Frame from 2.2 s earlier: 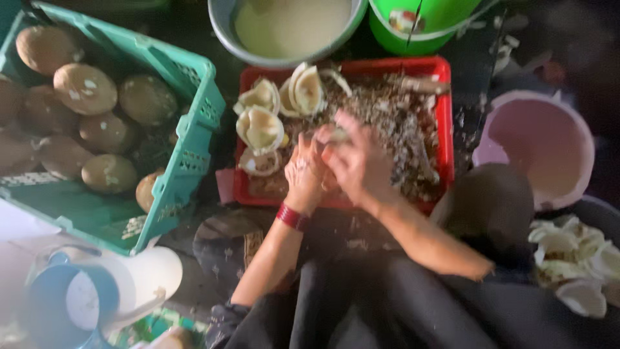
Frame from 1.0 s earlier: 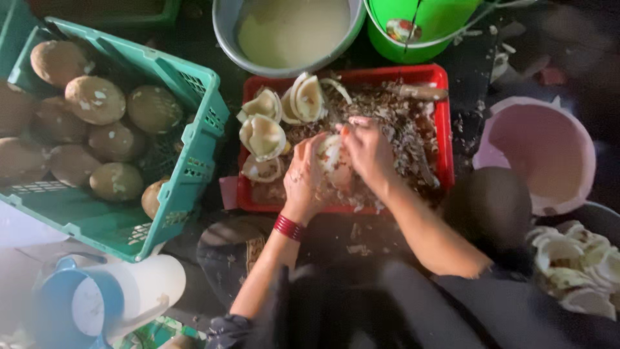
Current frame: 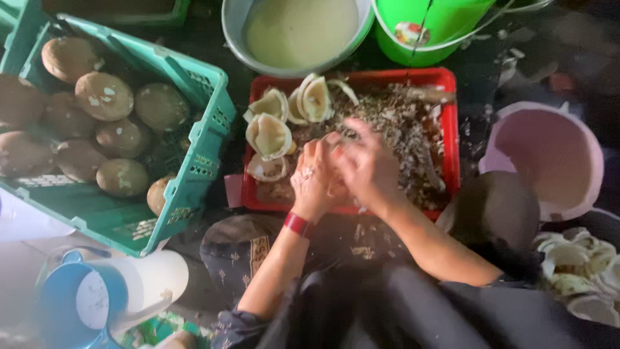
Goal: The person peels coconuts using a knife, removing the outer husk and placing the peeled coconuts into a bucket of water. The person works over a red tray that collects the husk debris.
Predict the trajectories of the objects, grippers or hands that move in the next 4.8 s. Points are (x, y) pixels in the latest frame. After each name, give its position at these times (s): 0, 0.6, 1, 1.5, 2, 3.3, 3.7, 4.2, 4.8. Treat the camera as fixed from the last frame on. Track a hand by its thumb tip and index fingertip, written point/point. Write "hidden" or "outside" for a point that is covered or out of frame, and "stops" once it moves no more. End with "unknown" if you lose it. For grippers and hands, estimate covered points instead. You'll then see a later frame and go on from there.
left hand: (351, 171)/(332, 135) (350, 198)/(300, 149) (347, 196)/(314, 142) (352, 183)/(334, 139) (352, 176)/(327, 133) (343, 180)/(328, 136) (338, 183)/(326, 138) (347, 174)/(330, 136) (355, 179)/(328, 132)
right hand: (344, 141)/(344, 134) (362, 142)/(350, 138) (362, 136)/(351, 134) (352, 134)/(344, 138) (338, 148)/(338, 139) (346, 134)/(343, 141) (360, 129)/(349, 130) (339, 133)/(341, 126) (359, 145)/(357, 135)

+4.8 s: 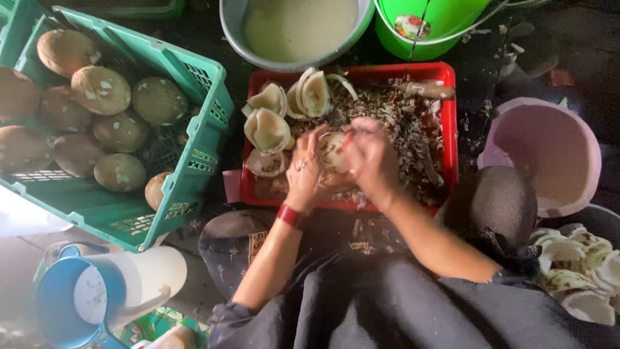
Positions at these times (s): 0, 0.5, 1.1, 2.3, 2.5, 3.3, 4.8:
peeled white coconut: (334, 155) (331, 158) (330, 154) (340, 164) (339, 159) (318, 169) (315, 51)
dark-handled metal peeler: hidden (356, 114) hidden (362, 115) (362, 115) hidden (361, 141)
left hand: (353, 175)/(326, 128) (345, 184)/(310, 134) (343, 175)/(317, 129) (357, 201)/(304, 141) (351, 197)/(310, 139) (283, 169)/(319, 149) (288, 42)/(284, 48)
right hand: (357, 141)/(355, 131) (363, 134)/(352, 131) (341, 141)/(334, 138) (366, 129)/(356, 130) (363, 132)/(354, 130) (352, 135)/(346, 133) (308, 36)/(311, 15)

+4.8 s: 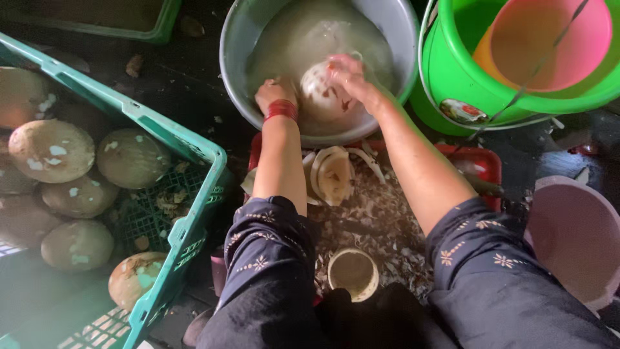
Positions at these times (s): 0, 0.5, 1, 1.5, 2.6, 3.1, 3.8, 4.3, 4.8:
peeled white coconut: (325, 89) (334, 70) (297, 171) (273, 196) (292, 186) (244, 203) outside outside outside
large wooden-handled knife: hidden hidden hidden (437, 142) (442, 268) (272, 231) outside (96, 310) (97, 304)
left hand: (294, 75)/(288, 79) (301, 91)/(307, 44) (235, 182)/(286, 150) (223, 215)/(264, 182) (252, 201)/(275, 170) (177, 229)/(229, 178) outside outside outside
right hand: (320, 77)/(324, 50) (353, 35)/(340, 36) (427, 127)/(424, 117) (450, 158)/(441, 137) (394, 306)/(375, 276) (307, 259)/(302, 237) (53, 348)/(49, 320) (149, 299)/(154, 289) (153, 292)/(158, 275)

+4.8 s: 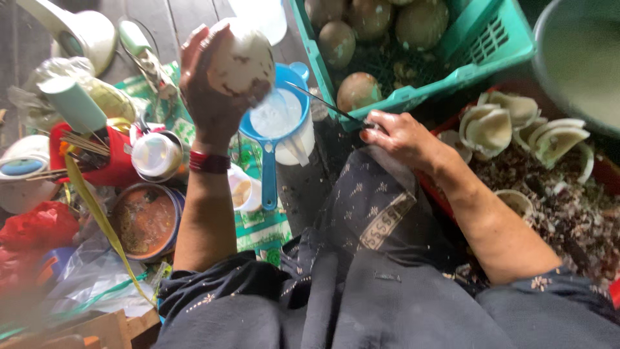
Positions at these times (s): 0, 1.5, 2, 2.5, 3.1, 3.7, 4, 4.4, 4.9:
peeled white coconut: (235, 64) (449, 96) (485, 142) (491, 158) (506, 228) (519, 216) (530, 224) (526, 253) (467, 243)
large wooden-handled knife: (337, 110) (551, 153) (540, 182) (586, 199) (558, 201) hidden hidden hidden (558, 260)
left hand: (266, 81)/(224, 31) (418, 94)/(445, 81) (455, 135)/(475, 132) (460, 145)/(482, 141) (509, 245)/(518, 198) (486, 185)/(502, 166) (525, 220)/(524, 176) (501, 251)/(539, 216) (461, 250)/(493, 238)
right hand: (364, 135)/(368, 129) (537, 200)/(517, 198) (515, 201)/(524, 186) (569, 226)/(578, 224) (526, 258)/(541, 217) (558, 256)/(557, 236) (521, 247)/(524, 225) (526, 274)/(561, 256) outside

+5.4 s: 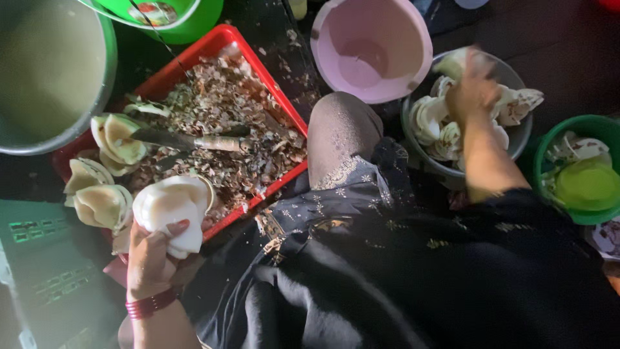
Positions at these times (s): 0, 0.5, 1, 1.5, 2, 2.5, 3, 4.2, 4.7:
peeled white coconut: (172, 211) (324, 119) hidden hidden hidden hidden hidden hidden hidden
dark-handled metal peeler: hidden hidden hidden hidden (211, 114) hidden hidden hidden (198, 98)
large wooden-handled knife: (192, 142) (192, 142) (192, 142) (185, 116) (179, 78) stops
left hand: (184, 225)/(172, 193) (309, 154)/(292, 94) (143, 182)/(117, 162) (140, 196)/(129, 192) (160, 186)/(158, 183) (142, 159)/(140, 166) outside (69, 70)/outside outside
right hand: (455, 91)/(471, 53) (357, 130)/(348, 79) (464, 70)/(477, 61) (256, 122)/(241, 111) (237, 95)/(227, 100) (218, 102)/(193, 80) (242, 110)/(217, 94) (225, 129)/(206, 104) (228, 101)/(218, 99)

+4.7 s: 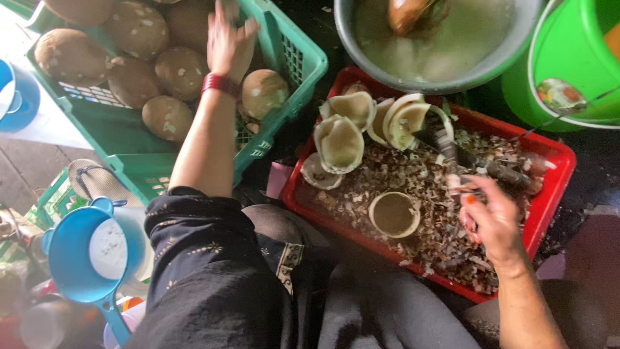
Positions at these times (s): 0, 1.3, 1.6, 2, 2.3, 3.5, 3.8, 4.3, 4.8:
dark-handled metal peeler: (449, 167) (454, 173) (471, 164) (474, 167) (458, 172) (467, 155) (455, 152) (455, 166) (444, 181)
round brown coconut: (263, 93) (427, 39) (441, 35) stops
round brown coconut: (182, 72) (182, 72) (182, 72) (210, 80) (220, 83) hidden hidden outside outside
light brown coconut: (212, 163) (212, 163) (212, 163) (212, 163) (212, 163) (212, 163) (208, 149) (348, 60) (418, 48)
left hand: (269, 32)/outside (417, 36)/outside unknown
right hand: (466, 198)/(458, 184) (452, 192)/(461, 170) (472, 192)/(481, 173) (468, 193)/(476, 177) (456, 193)/(462, 176) (463, 181)/(467, 173) (450, 174)/(451, 166) (452, 190)/(450, 185) (443, 200)/(448, 186)

